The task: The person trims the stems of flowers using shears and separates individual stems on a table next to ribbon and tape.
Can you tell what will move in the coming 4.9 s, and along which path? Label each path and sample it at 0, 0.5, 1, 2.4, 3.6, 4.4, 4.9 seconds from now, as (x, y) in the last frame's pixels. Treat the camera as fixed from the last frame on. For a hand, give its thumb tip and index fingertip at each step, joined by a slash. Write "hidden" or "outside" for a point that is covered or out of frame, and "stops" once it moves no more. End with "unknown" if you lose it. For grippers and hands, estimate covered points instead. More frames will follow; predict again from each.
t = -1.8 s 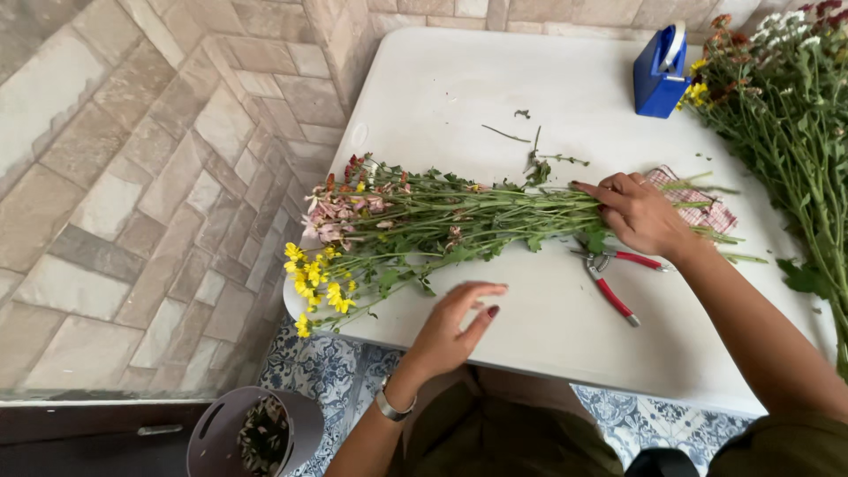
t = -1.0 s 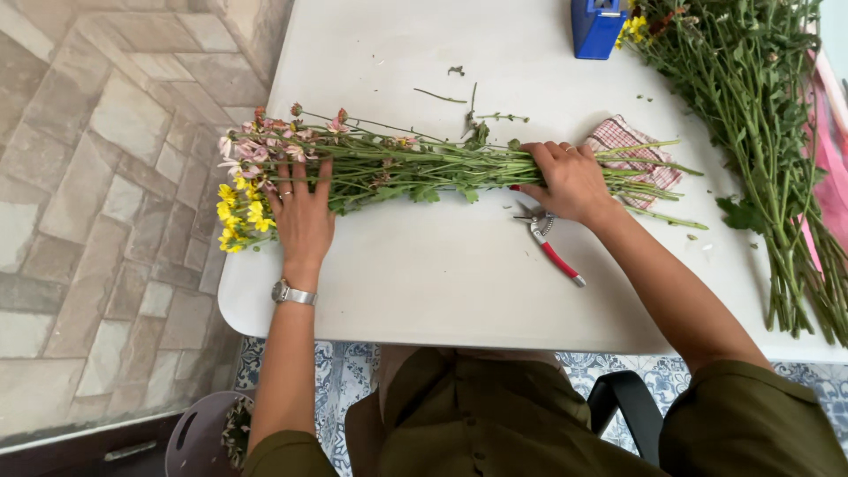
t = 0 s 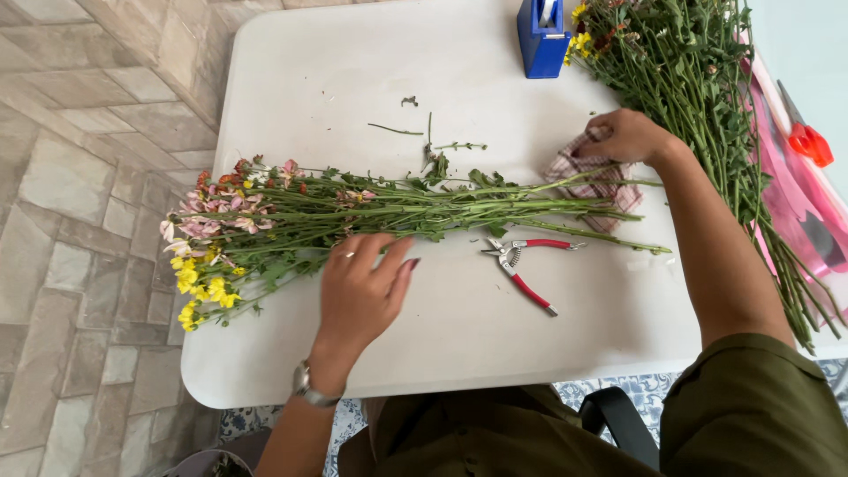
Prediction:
red and white checked cloth: (592, 182) (581, 176) (575, 172) (633, 134) (590, 190) (618, 198) (654, 208)
left hand: (415, 264)/(414, 240) (516, 187)/(506, 179) (498, 192)/(504, 185) (492, 181)/(501, 173) (503, 202)/(514, 193) (510, 197)/(508, 197) (507, 196)/(505, 196)
right hand: (575, 153)/(586, 133) (581, 194)/(593, 185) (561, 177)/(567, 165) (633, 143)/(646, 146) (578, 217)/(580, 196) (614, 233)/(602, 212) (665, 230)/(646, 201)

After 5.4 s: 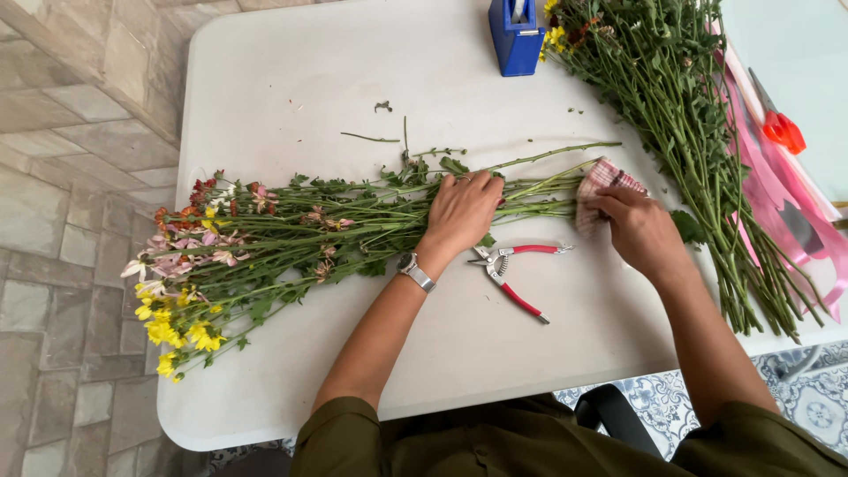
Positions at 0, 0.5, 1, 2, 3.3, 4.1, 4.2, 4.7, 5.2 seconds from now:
bunch of mixed flowers: (355, 229) (359, 224) (368, 219) (366, 223) (409, 190) (405, 179) (403, 178) (397, 178) (408, 189)
red and white checked cloth: (606, 189) (582, 182) (561, 103) (527, 122) stops
red-handled pruning shears: (513, 270) (513, 270) (513, 270) (508, 268) (526, 213) (487, 205) (487, 201) (511, 195) (567, 209)
left hand: (496, 199)/(496, 197) (494, 193)/(492, 194) (480, 197)/(496, 188) (425, 237)/(430, 199) (329, 216)/(343, 151) (388, 226)/(386, 207) (385, 225)/(383, 204) (389, 219)/(379, 206) (373, 197)/(377, 172)
right hand: (610, 211)/(592, 206) (597, 207)/(578, 184) (578, 103)/(561, 88) (520, 306)/(519, 243) (519, 241)/(531, 195) (476, 233)/(484, 182) (479, 231)/(485, 181) (504, 221)/(494, 171) (574, 223)/(564, 201)

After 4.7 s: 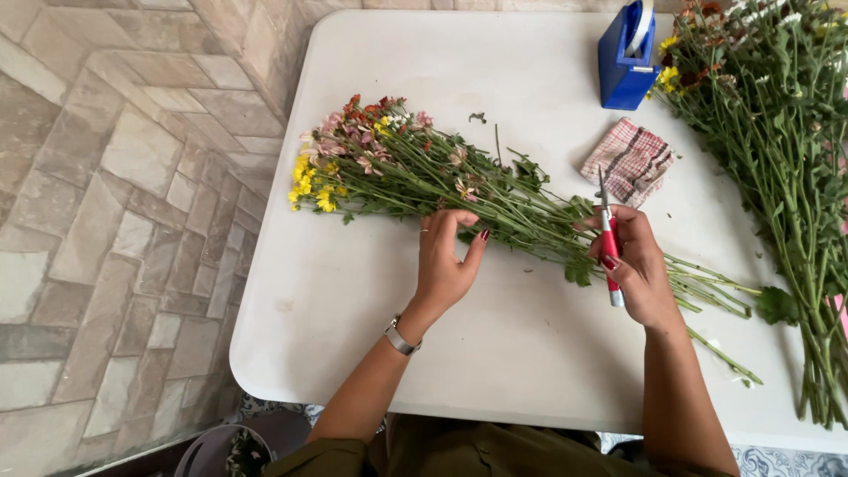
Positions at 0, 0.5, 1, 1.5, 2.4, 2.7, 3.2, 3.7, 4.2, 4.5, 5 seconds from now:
pink flower stem: hidden hidden hidden (422, 252) (449, 275) (449, 280) (442, 292) (442, 294) (444, 290) stops
red-handled pruning shears: (610, 238) (664, 263) (666, 264) (677, 322) (577, 297) (608, 290) (562, 314) (567, 321) (604, 312) (599, 322) (575, 319)
left hand: (481, 236)/(476, 222) (468, 211)/(480, 189) (455, 212)/(467, 216) (426, 247)/(442, 247) (445, 288)/(445, 259) (459, 282)/(461, 276) (478, 311)/(466, 294) (478, 310)/(464, 304) (511, 293)/(518, 295) (521, 290)/(518, 297) (519, 293)/(518, 296)
right hand: (603, 264)/(599, 212) (673, 280)/(664, 255) (672, 283)/(666, 254) (699, 357)/(666, 296) (579, 318)/(576, 290) (612, 314)/(608, 286) (572, 355)/(568, 296) (578, 354)/(571, 304) (614, 345)/(608, 290) (611, 357)/(608, 301) (584, 348)/(579, 301)

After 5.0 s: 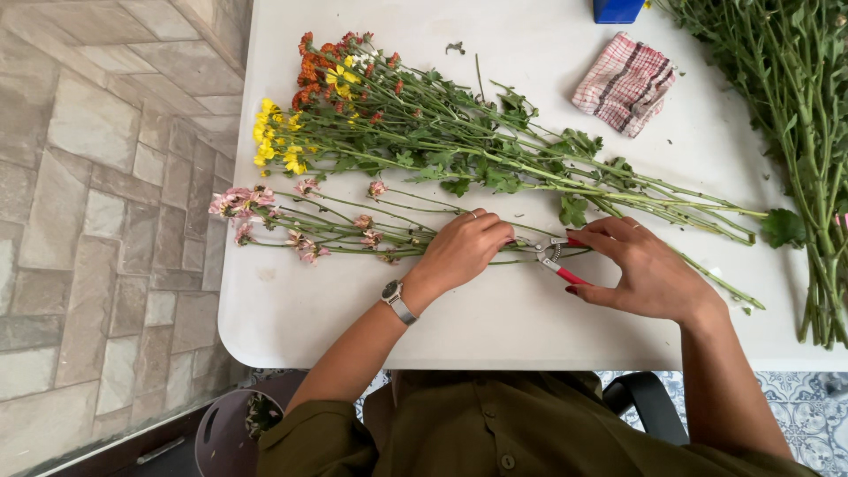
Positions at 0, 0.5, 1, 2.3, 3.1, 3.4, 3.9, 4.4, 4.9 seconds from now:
pink flower stem: (431, 240) (429, 240) (429, 240) (422, 247) (425, 239) (420, 239) (420, 239) (422, 236) (412, 240)
red-handled pruning shears: (564, 260) (564, 259) (567, 262) (515, 240) (504, 220) (499, 217) (496, 219) (500, 215) (529, 230)
left hand: (505, 237)/(503, 240) (508, 241)/(502, 240) (498, 232)/(504, 234) (410, 268)/(409, 248) (429, 202)/(429, 203) (430, 196)/(429, 200) (429, 197)/(429, 200) (428, 197)/(430, 199) (394, 204)/(406, 190)
right hand: (573, 289)/(567, 240) (576, 286)/(566, 243) (581, 281)/(566, 245) (527, 275)/(513, 218) (519, 246)/(505, 188) (511, 242)/(503, 189) (509, 244)/(501, 198) (515, 233)/(504, 200) (537, 268)/(536, 201)

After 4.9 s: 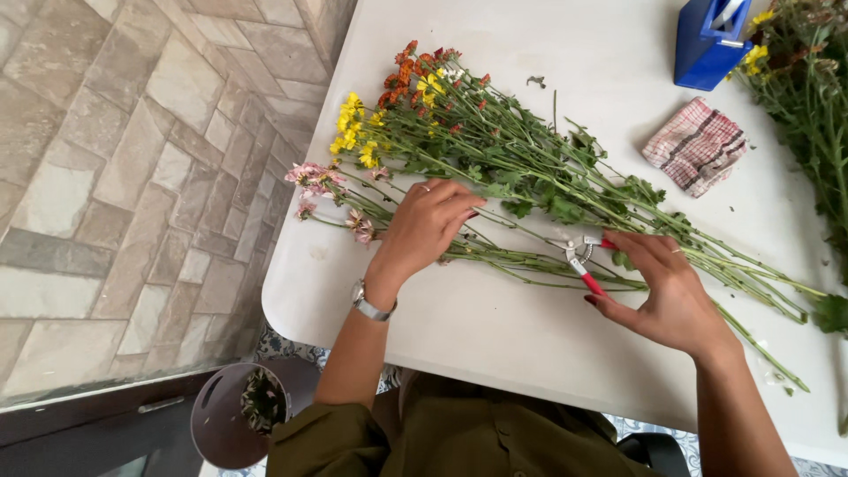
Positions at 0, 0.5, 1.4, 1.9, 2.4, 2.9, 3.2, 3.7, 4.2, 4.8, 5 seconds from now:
pink flower stem: (477, 249) (478, 264) (496, 268) (496, 271) (496, 272) (512, 249) (518, 260) (517, 267) (511, 266) (507, 271) (506, 272)
red-handled pruning shears: (594, 264) (537, 271) (559, 260) (559, 260) (563, 259) (574, 250) (600, 259) (572, 282) (577, 260) (564, 262) (569, 262)
left hand: (468, 212)/(482, 201) (437, 253)/(443, 255) (475, 248)/(475, 243) (472, 256)/(477, 247) (470, 259)/(478, 256) (476, 242)/(501, 225) (473, 281)/(488, 257) (491, 246)/(517, 227) (483, 250)/(488, 252) (485, 264)/(492, 259) (493, 267)/(492, 261)
right hand: (594, 301)/(606, 237) (546, 303)/(544, 246) (561, 294)/(565, 240) (565, 293)/(567, 239) (569, 293)/(569, 238) (575, 286)/(583, 228) (611, 281)/(593, 236) (577, 314)/(575, 258) (569, 295)/(580, 234) (559, 295)/(568, 237) (561, 295)/(574, 234)

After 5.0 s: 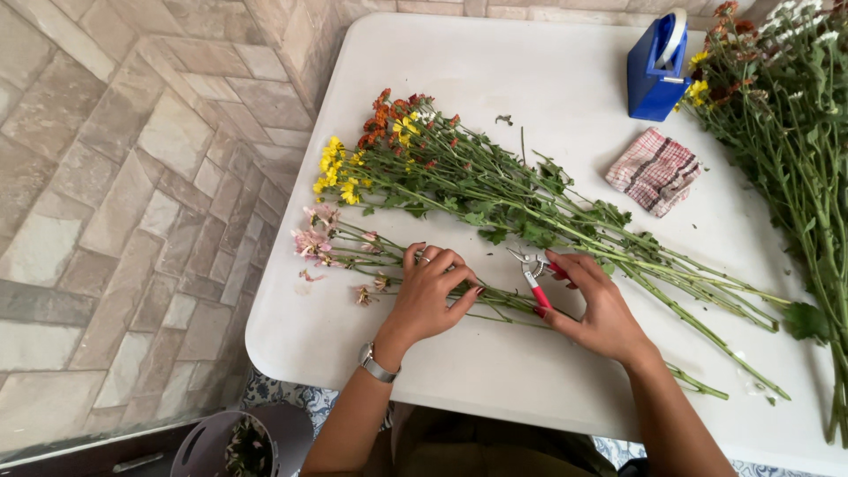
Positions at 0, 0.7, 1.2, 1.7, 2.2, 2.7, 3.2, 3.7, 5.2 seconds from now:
pink flower stem: (485, 294) (488, 293) (487, 290) (489, 292) (487, 284) (479, 262) (489, 263) (490, 261) (480, 260)
red-handled pruning shears: (545, 281) (563, 323) (568, 320) (640, 303) (703, 334) (772, 356) (728, 348) (716, 337) (694, 349)
left hand: (473, 290)/(472, 285) (482, 279)/(486, 274) (484, 279)/(487, 274) (479, 265)/(480, 227) (563, 304)/(578, 305) (570, 272)/(576, 266) (579, 270)/(579, 268) (581, 271)/(585, 271) (571, 275)/(566, 280)
right hand: (540, 313)/(548, 255) (571, 360)/(573, 297) (578, 351)/(577, 300) (636, 344)/(657, 280) (687, 365)/(725, 312) (760, 379)/(788, 337) (728, 366)/(725, 325) (718, 354)/(713, 313) (690, 363)/(687, 334)

